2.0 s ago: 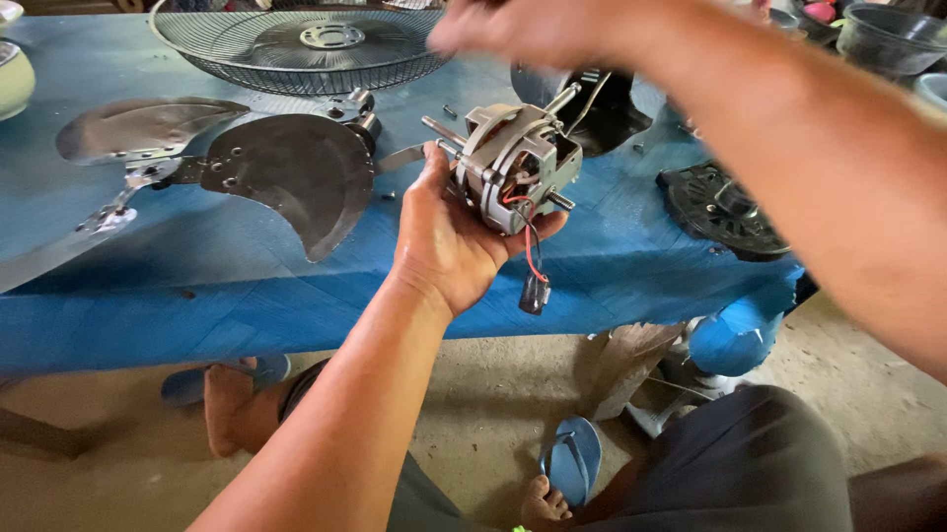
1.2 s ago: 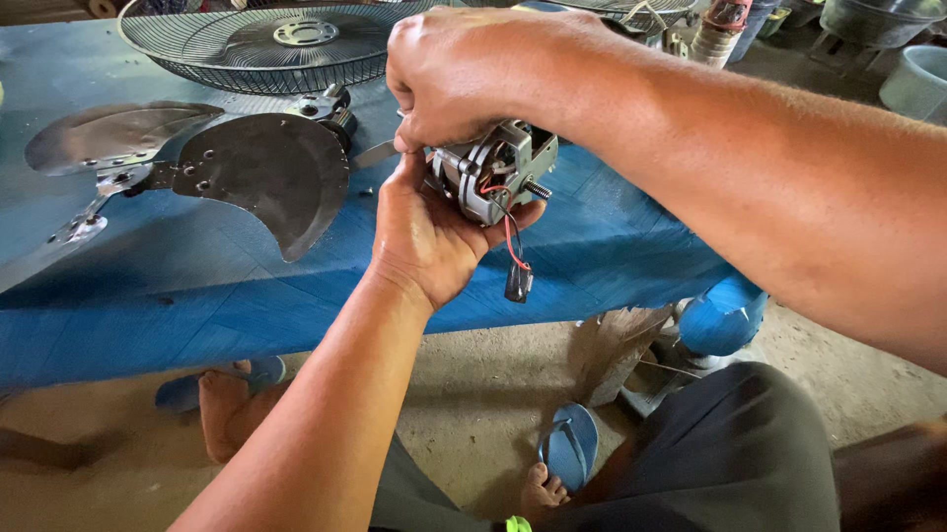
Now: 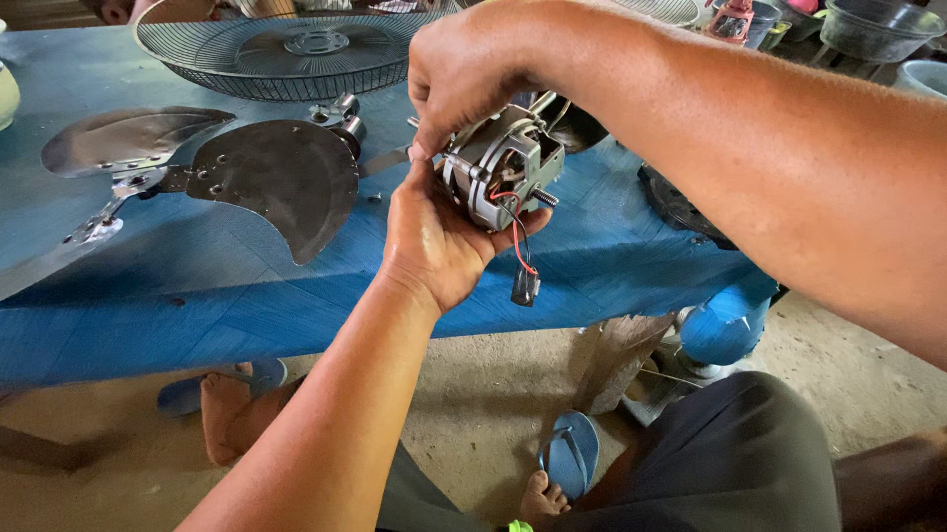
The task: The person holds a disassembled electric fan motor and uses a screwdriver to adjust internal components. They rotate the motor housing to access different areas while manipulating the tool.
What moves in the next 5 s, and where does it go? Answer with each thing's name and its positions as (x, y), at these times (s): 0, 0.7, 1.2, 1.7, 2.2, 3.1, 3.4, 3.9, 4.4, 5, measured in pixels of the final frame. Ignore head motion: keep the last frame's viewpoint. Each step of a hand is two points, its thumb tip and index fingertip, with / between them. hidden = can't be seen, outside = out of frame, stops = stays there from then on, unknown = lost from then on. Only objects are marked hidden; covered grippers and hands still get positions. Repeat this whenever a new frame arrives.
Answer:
metal motor screw: (449, 157) (454, 159) hidden hidden hidden hidden hidden hidden hidden (435, 128)
right hand: (424, 154)/(455, 130) (431, 155)/(449, 131) (430, 156)/(452, 125) (430, 159)/(459, 130) (424, 160)/(458, 131) (438, 147)/(449, 127) (426, 170)/(458, 135) (428, 169)/(457, 136) (426, 164)/(451, 133) (425, 118)/(435, 128)

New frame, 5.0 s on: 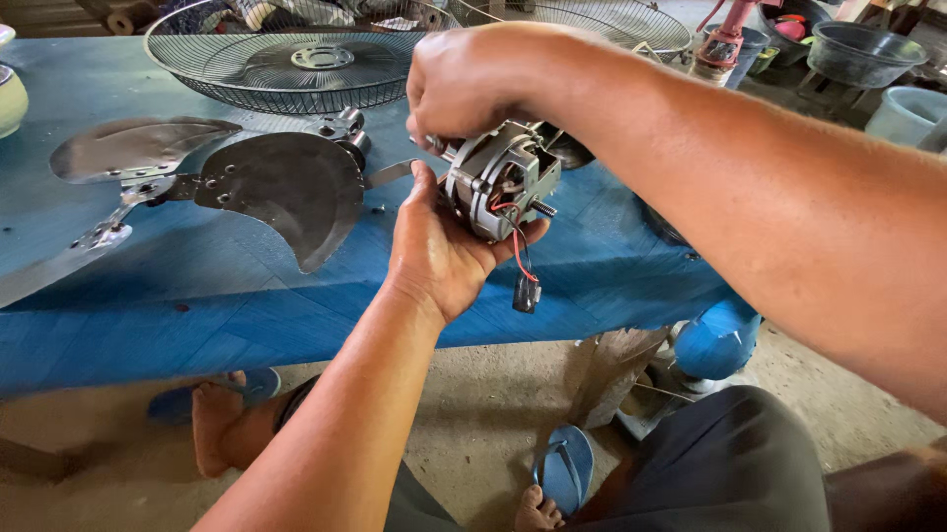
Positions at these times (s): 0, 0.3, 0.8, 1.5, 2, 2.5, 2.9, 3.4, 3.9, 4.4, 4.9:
silver fan motor with wires: (500, 180) (499, 181) (502, 179) (423, 233) (386, 264) (389, 283) (358, 280) (363, 247) (420, 195) (493, 176) (531, 174)
metal motor screw: (435, 143) (438, 100) outside (542, 255) (525, 281) (501, 290) (474, 292) (482, 236) hidden hidden hidden
left hand: (415, 158)/(491, 152) (415, 159)/(496, 157) (420, 158)/(497, 155) (347, 216)/(417, 203) (312, 250)/(377, 235) (319, 266)/(382, 255) (287, 259)/(349, 245) (294, 228)/(353, 213) (359, 173)/(413, 160) (429, 143)/(495, 145) (467, 146)/(528, 146)
right hand: (426, 133)/(435, 143) (425, 82)/(430, 100) outside/(492, 6) (553, 240)/(545, 252) (541, 267)/(521, 274) (520, 280)/(511, 294) (493, 284)/(477, 290) (507, 234)/(484, 235) (518, 198)/(494, 196) (547, 142)/(541, 146) (557, 184)/(557, 173)

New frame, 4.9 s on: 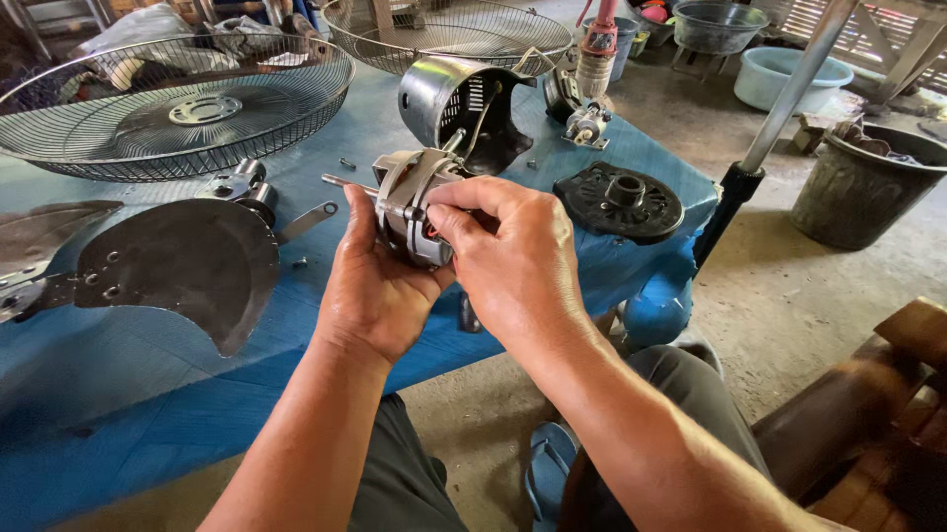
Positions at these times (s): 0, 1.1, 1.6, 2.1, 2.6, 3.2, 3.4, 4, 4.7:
right hand: (436, 214)/(435, 203) (406, 215)/(435, 212) (424, 227)/(439, 211) (415, 223)/(434, 210) (415, 216)/(438, 216) (410, 221)/(433, 216) (413, 226)/(431, 212) (412, 221)/(431, 220) (420, 211)/(438, 207)

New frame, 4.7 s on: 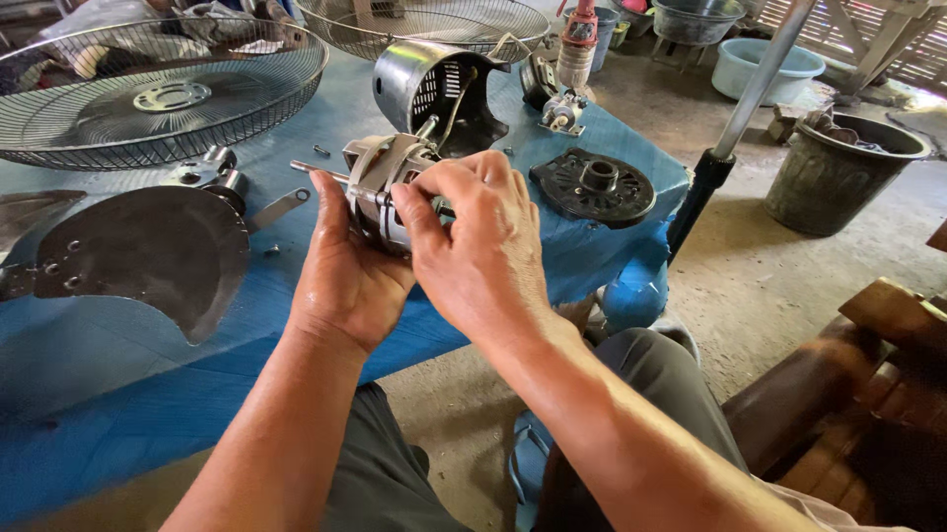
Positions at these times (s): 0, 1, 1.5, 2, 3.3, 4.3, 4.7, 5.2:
silver fan motor with wires: (392, 189) (388, 183) (375, 175) (378, 178) (370, 178) (373, 179) (375, 179) (387, 179)
green and black screwdriver: hidden hidden (861, 483) (793, 456) (559, 258) (540, 285) (556, 246) (559, 233)
left hand: (310, 173)/(381, 160) (287, 161)/(388, 147) (275, 163)/(376, 130) (301, 157)/(404, 140) (286, 166)/(381, 135) (286, 165)/(386, 133) (285, 167)/(382, 138) (290, 158)/(399, 141)

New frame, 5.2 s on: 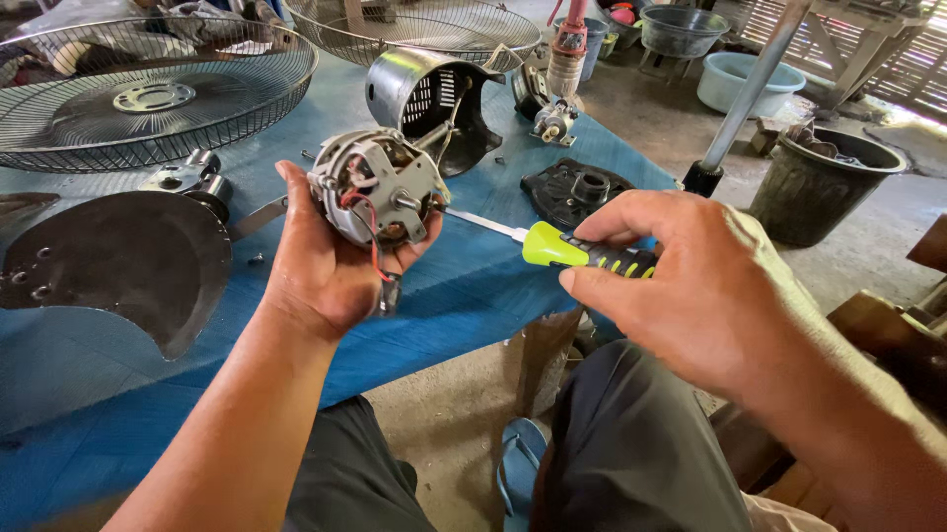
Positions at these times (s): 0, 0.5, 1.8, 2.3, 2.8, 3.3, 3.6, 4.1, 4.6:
green and black screwdriver: (550, 245) (551, 260) (545, 276) (543, 284) (540, 288) (536, 287) (535, 281) (532, 278) (540, 279)
right hand: (571, 273)/(581, 238) (545, 278)/(569, 281) (516, 265)/(541, 299) (531, 255)/(524, 309) (525, 270)/(524, 308) (518, 252)/(512, 299) (504, 293)/(517, 285) (509, 288)/(526, 275) (528, 297)/(538, 311)

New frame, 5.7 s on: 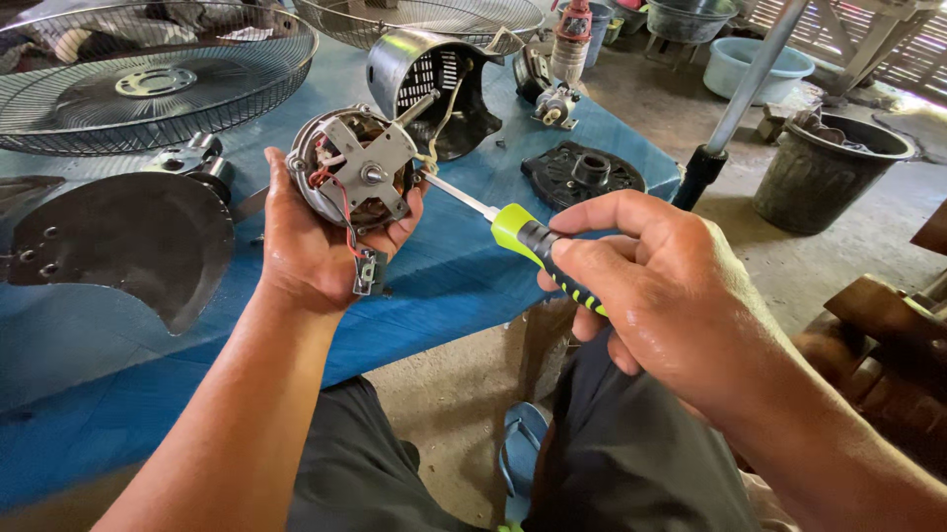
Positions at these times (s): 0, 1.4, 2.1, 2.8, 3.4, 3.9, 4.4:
green and black screwdriver: (522, 233) (524, 243) (529, 241) (530, 252) (534, 266) (539, 256) (532, 260)
left hand: (264, 150)/(367, 126) (253, 158)/(364, 129) (256, 158)/(365, 130) (254, 153)/(364, 131) (237, 143)/(383, 130) stops
right hand: (563, 248)/(557, 233) (548, 289)/(540, 242) (552, 271)/(552, 235) (576, 242)/(555, 244) (558, 295)/(575, 287) (564, 286)/(581, 273) (558, 290)/(579, 279)

